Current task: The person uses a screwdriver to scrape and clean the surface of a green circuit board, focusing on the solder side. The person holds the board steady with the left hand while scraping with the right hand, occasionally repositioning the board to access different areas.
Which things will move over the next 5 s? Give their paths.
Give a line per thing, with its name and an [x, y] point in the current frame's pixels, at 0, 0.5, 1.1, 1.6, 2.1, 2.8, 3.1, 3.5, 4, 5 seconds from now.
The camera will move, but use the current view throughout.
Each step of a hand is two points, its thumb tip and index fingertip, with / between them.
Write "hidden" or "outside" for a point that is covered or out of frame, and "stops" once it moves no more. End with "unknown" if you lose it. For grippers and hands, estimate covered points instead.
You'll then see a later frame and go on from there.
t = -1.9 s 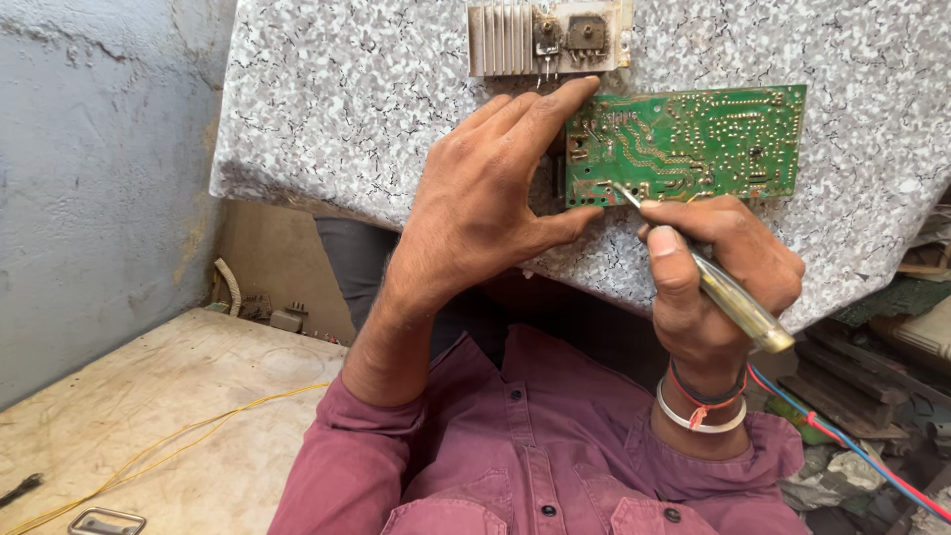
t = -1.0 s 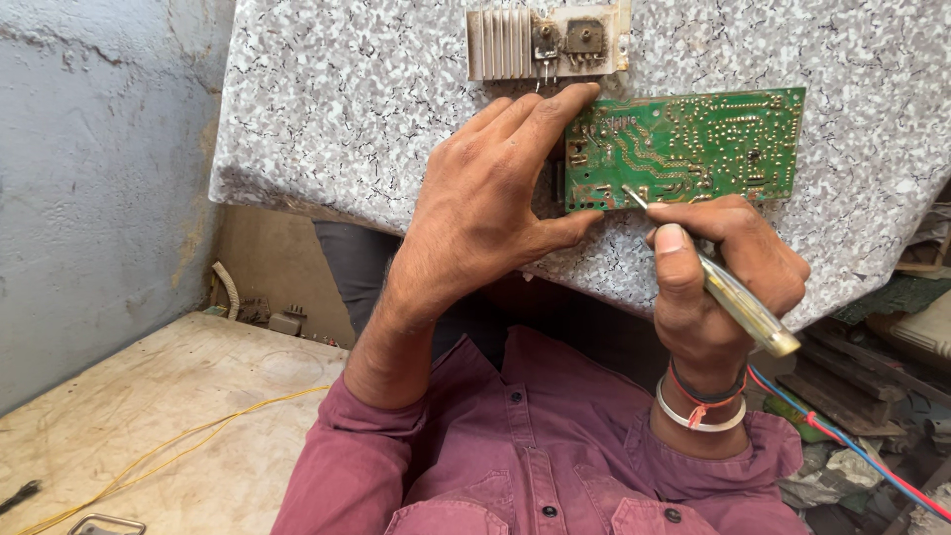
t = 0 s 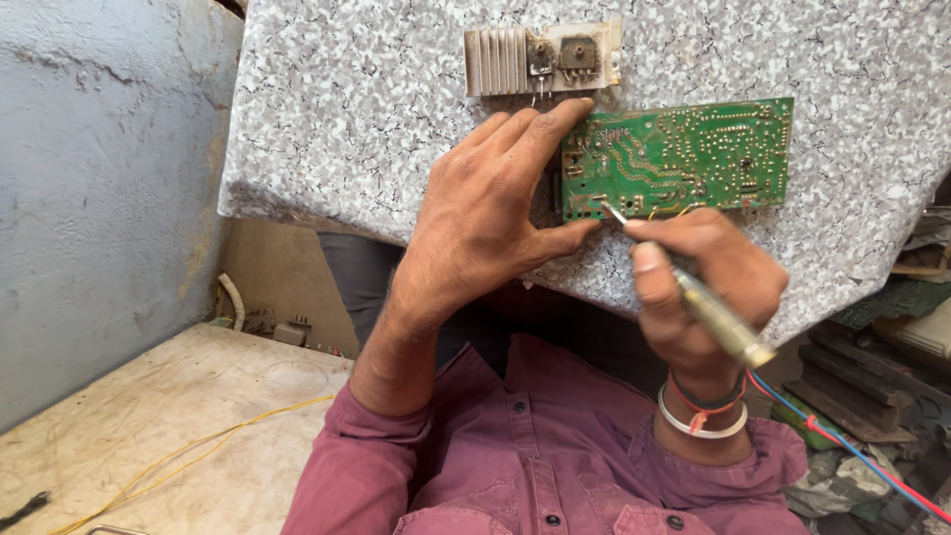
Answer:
clear yellow-handled screwdriver: [692, 290] [687, 291] [684, 288] [695, 279] [702, 279] [682, 283] [674, 288] [667, 286] [685, 277] [675, 281]
right hand: [645, 238]/[644, 220] [645, 237]/[647, 221] [638, 241]/[638, 222] [656, 230]/[650, 215] [648, 225]/[653, 210] [636, 231]/[637, 213] [638, 232]/[639, 217] [618, 240]/[628, 221] [640, 233]/[639, 214] [638, 229]/[638, 216]

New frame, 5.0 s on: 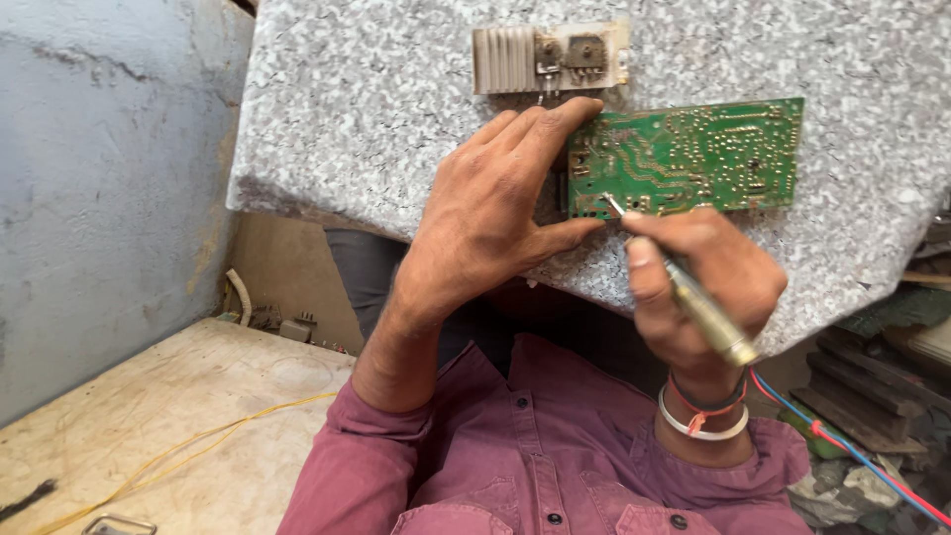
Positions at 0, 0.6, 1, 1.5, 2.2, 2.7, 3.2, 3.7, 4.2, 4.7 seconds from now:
clear yellow-handled screwdriver: [681, 282] [702, 276] [711, 276] [701, 286] [711, 264] [703, 262] [781, 251] [760, 307] [729, 308] [711, 289]
right hand: [644, 229]/[643, 217] [654, 224]/[651, 215] [667, 223]/[661, 211] [656, 233]/[652, 222] [673, 257]/[711, 175] [652, 226]/[658, 181] [754, 243]/[784, 167] [731, 245]/[716, 220] [673, 251]/[665, 243] [661, 243]/[670, 229]

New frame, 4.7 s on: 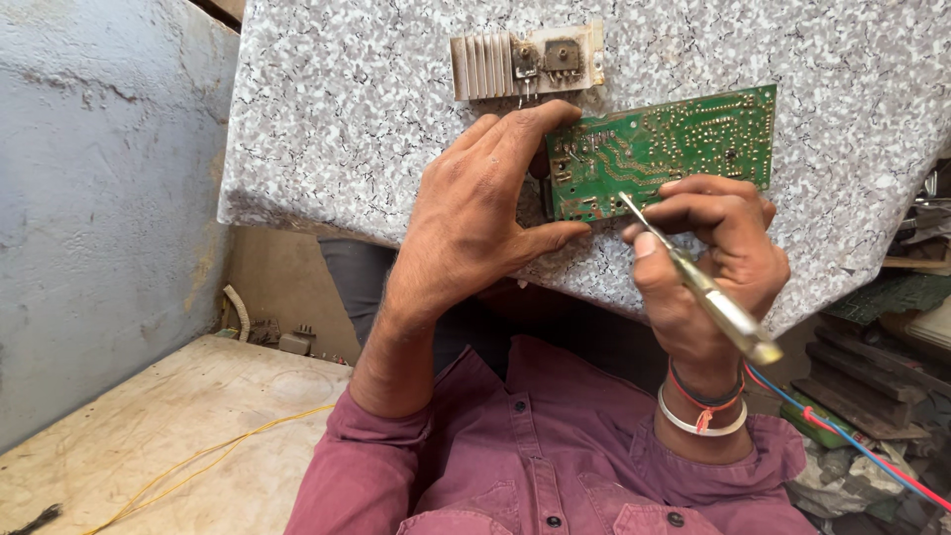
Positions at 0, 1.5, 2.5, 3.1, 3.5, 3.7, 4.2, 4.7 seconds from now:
clear yellow-handled screwdriver: [698, 281] [677, 281] [686, 306] [725, 297] [718, 287] [716, 286] [710, 279] [705, 274]
left hand: [580, 230]/[568, 106] [581, 225]/[573, 83] [582, 223]/[578, 89] stops
right hand: [648, 238]/[655, 224] [624, 243]/[635, 221] [627, 269]/[619, 252] [668, 261]/[657, 241] [666, 250]/[656, 234] [664, 246]/[656, 230] [661, 239]/[653, 226] [655, 229]/[644, 215]

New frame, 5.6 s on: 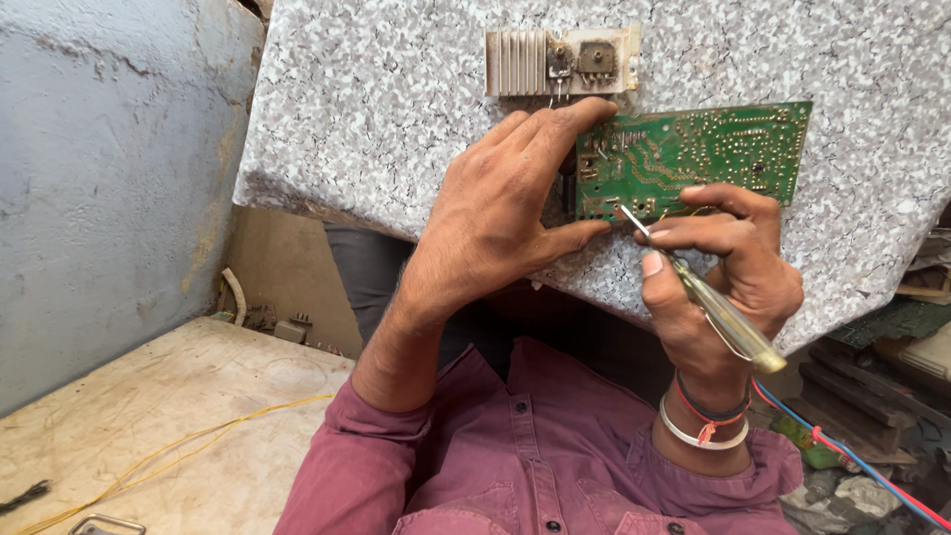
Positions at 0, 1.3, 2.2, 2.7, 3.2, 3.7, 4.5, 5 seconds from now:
clear yellow-handled screwdriver: [700, 291] [703, 293] [701, 289] [698, 289] [688, 301] [681, 288] [658, 301] [726, 267]
right hand: [649, 247]/[660, 229] [654, 248]/[664, 246] [654, 245]/[662, 241] [649, 247]/[660, 240] [632, 256]/[648, 242] [638, 258]/[654, 241] [606, 265]/[622, 249] [683, 229]/[697, 198]

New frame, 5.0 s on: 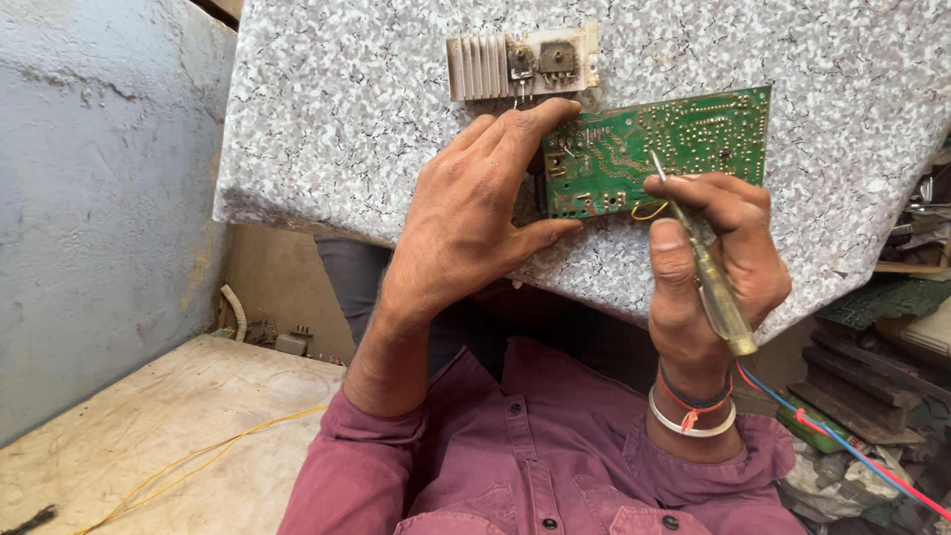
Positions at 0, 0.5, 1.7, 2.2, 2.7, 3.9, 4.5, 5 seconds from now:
clear yellow-handled screwdriver: [703, 256] [730, 270] [703, 310] [691, 300] [678, 294] [681, 287] [671, 293] [668, 290]
right hand: [658, 220]/[671, 189] [695, 240]/[706, 197] [650, 269]/[640, 256] [638, 256]/[634, 238] [629, 257]/[624, 238] [635, 243]/[634, 233] [618, 252]/[619, 234] [617, 254]/[622, 233]

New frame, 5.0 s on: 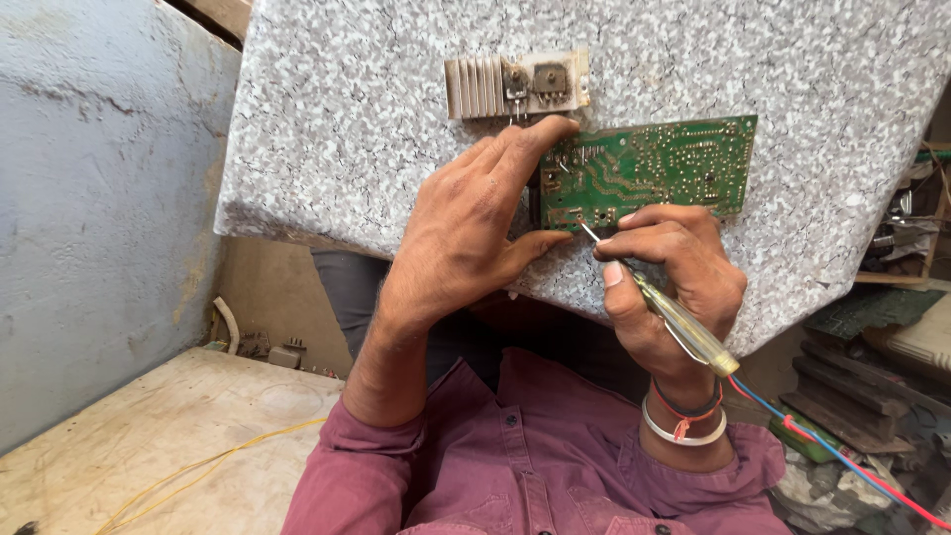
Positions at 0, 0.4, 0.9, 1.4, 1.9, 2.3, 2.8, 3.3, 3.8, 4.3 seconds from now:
clear yellow-handled screwdriver: [658, 300] [664, 294] [654, 299] [654, 296] [655, 292] [654, 291] [672, 289] [670, 287] [682, 291] [640, 273]
right hand: [609, 266]/[613, 245] [619, 251]/[620, 236] [606, 263]/[605, 246] [608, 258]/[609, 244] [607, 256]/[607, 241] [606, 255]/[605, 240] [626, 241]/[642, 234] [619, 250]/[631, 247] [635, 252]/[646, 246] [603, 263]/[617, 227]

